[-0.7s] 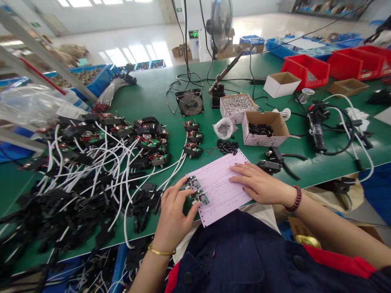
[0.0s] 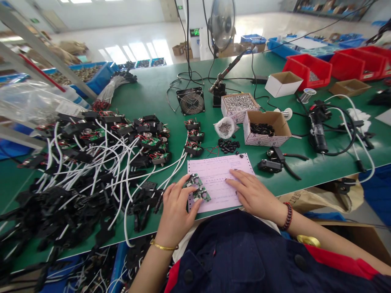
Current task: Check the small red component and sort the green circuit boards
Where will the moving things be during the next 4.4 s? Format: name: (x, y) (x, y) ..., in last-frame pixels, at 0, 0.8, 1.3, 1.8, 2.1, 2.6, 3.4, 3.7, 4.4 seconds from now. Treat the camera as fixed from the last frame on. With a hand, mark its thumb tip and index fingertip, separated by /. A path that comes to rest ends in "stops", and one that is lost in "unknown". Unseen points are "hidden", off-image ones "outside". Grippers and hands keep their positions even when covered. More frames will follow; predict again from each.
green circuit board strip: (198, 188) (193, 181) (193, 181) (194, 182) (194, 182) (194, 182) (193, 181) (193, 182) (185, 181)
left hand: (198, 198)/(196, 192) (193, 191)/(190, 185) (193, 192)/(190, 185) (193, 192)/(190, 185) (194, 192)/(191, 185) (194, 192)/(191, 185) (193, 192)/(190, 186) (192, 192)/(190, 185) (188, 189)/(184, 185)

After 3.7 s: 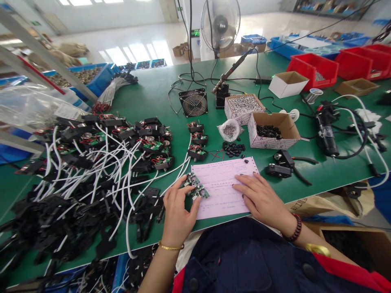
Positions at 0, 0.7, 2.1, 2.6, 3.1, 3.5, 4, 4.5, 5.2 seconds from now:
green circuit board strip: (197, 186) (189, 185) (190, 187) (190, 187) (190, 188) (190, 187) (190, 187) (184, 183) (184, 183)
left hand: (196, 196)/(193, 190) (191, 194)/(188, 190) (191, 193)/(190, 187) (192, 192)/(190, 185) (192, 192)/(190, 184) (190, 193)/(189, 184) (190, 193)/(189, 185) (207, 204)/(210, 205) (206, 204)/(211, 204)

